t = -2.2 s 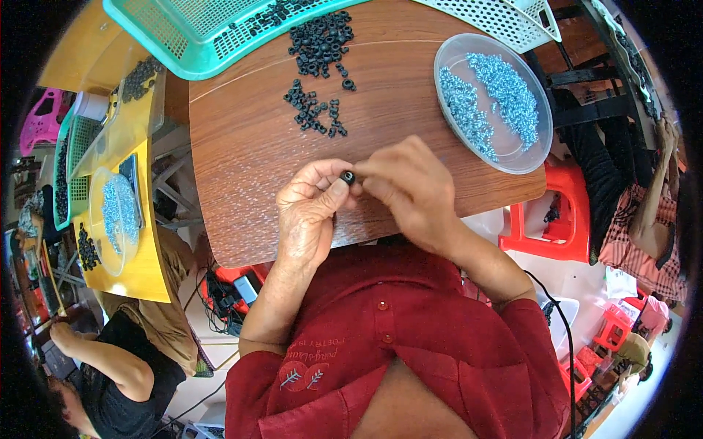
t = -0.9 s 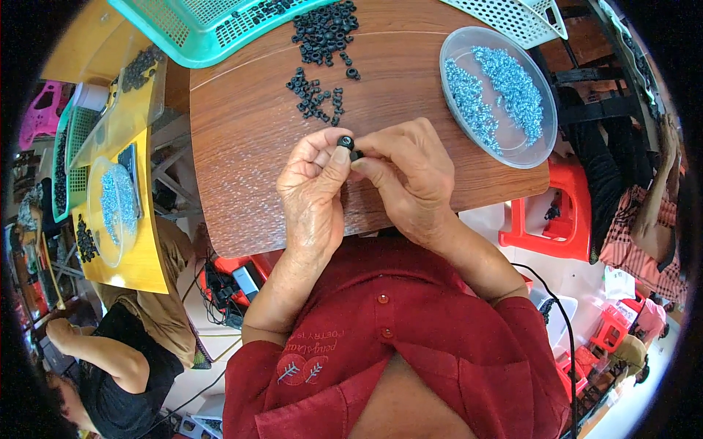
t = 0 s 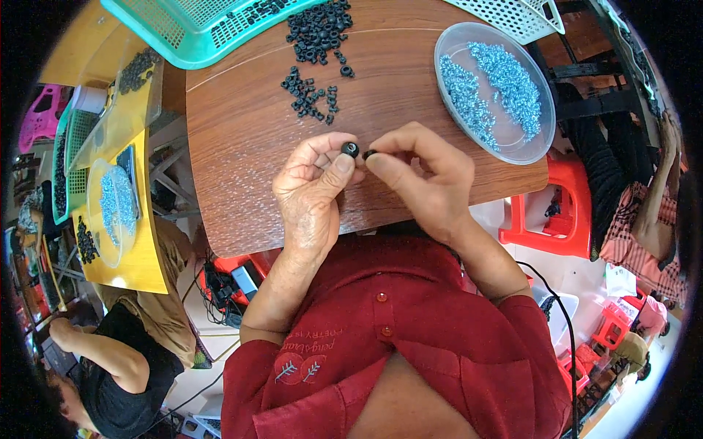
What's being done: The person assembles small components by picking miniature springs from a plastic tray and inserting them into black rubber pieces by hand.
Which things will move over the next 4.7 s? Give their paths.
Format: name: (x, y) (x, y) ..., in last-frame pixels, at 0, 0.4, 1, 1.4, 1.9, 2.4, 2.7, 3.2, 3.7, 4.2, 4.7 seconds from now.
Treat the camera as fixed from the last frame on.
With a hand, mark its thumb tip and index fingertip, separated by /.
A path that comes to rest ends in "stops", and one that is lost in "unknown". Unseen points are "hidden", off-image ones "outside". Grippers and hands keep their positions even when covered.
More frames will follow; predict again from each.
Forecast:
black rubber cap: (349, 149) (359, 161) (368, 169) (375, 168) (374, 162) (387, 164) (385, 174) (392, 164) outside hidden hidden
left hand: (348, 158)/(344, 140) (359, 170)/(355, 149) (365, 174)/(364, 157) (375, 176)/(374, 160) (370, 172)/(370, 163) (381, 170)/(389, 169) (378, 174)/(386, 174) (390, 167)/(398, 173) (318, 86)/(318, 68) (343, 80)/(351, 71) (393, 126)/(389, 106)
right hand: (373, 168)/(374, 153) (375, 165)/(374, 153) (386, 178)/(383, 158) (394, 179)/(390, 155) (385, 184)/(389, 151) (391, 177)/(395, 149) (388, 189)/(390, 161) (400, 184)/(401, 155) outside (494, 10)/outside (410, 117)/(408, 105)

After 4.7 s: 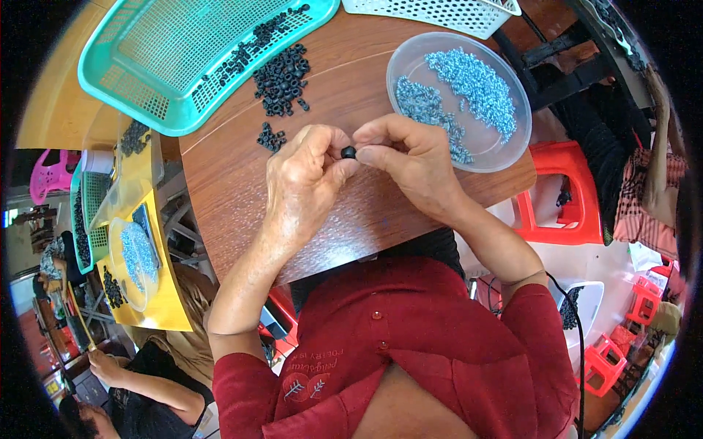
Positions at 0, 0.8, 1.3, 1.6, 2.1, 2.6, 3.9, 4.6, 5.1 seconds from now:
black rubber cap: (348, 153) (340, 162) (343, 171) (359, 178) (355, 180) (357, 183) (376, 192) (358, 191) (320, 169)
small black ring insert: hidden hidden (341, 198) (351, 203) (347, 205) (349, 206) (343, 209) (334, 197) (329, 188)
left hand: (349, 166)/(339, 150) (339, 168)/(338, 159) (330, 173)/(347, 170) (344, 175)/(362, 177) (342, 178)/(357, 179) (343, 181)/(359, 183) (375, 201)/(374, 186) (351, 196)/(357, 187) (308, 174)/(324, 168)
right hand: (362, 154)/(359, 143) (378, 167)/(379, 158) (427, 165)/(419, 153) (493, 123)/(486, 114) (492, 125)/(482, 114) (485, 124)/(479, 115) (393, 194)/(395, 190) (365, 192)/(374, 200) (349, 201)/(339, 190)

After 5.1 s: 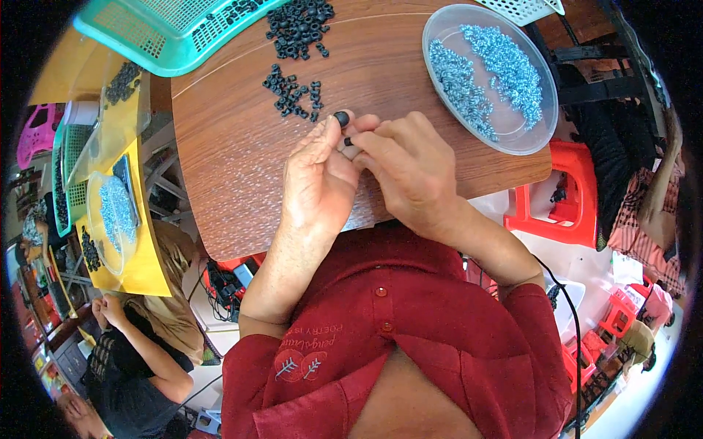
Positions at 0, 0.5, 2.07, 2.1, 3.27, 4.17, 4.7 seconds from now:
black rubber cap: (342, 119) (335, 123) (348, 133) (349, 135) (357, 145) (358, 158) (366, 158)
small black ring insert: (348, 142) hidden (365, 132) (362, 132) (368, 141) (368, 154) hidden
left hand: (327, 123)/(346, 118) (318, 129)/(330, 123) (345, 142)/(344, 124) (346, 144)/(345, 126) (359, 157)/(354, 137) (359, 168)/(358, 148) (360, 165)/(362, 155)
right hand: (371, 159)/(364, 145) (352, 144)/(349, 132) (377, 134)/(373, 126) (375, 134)/(370, 127) (377, 146)/(378, 138) (375, 161)/(379, 150) (382, 171)/(379, 153)

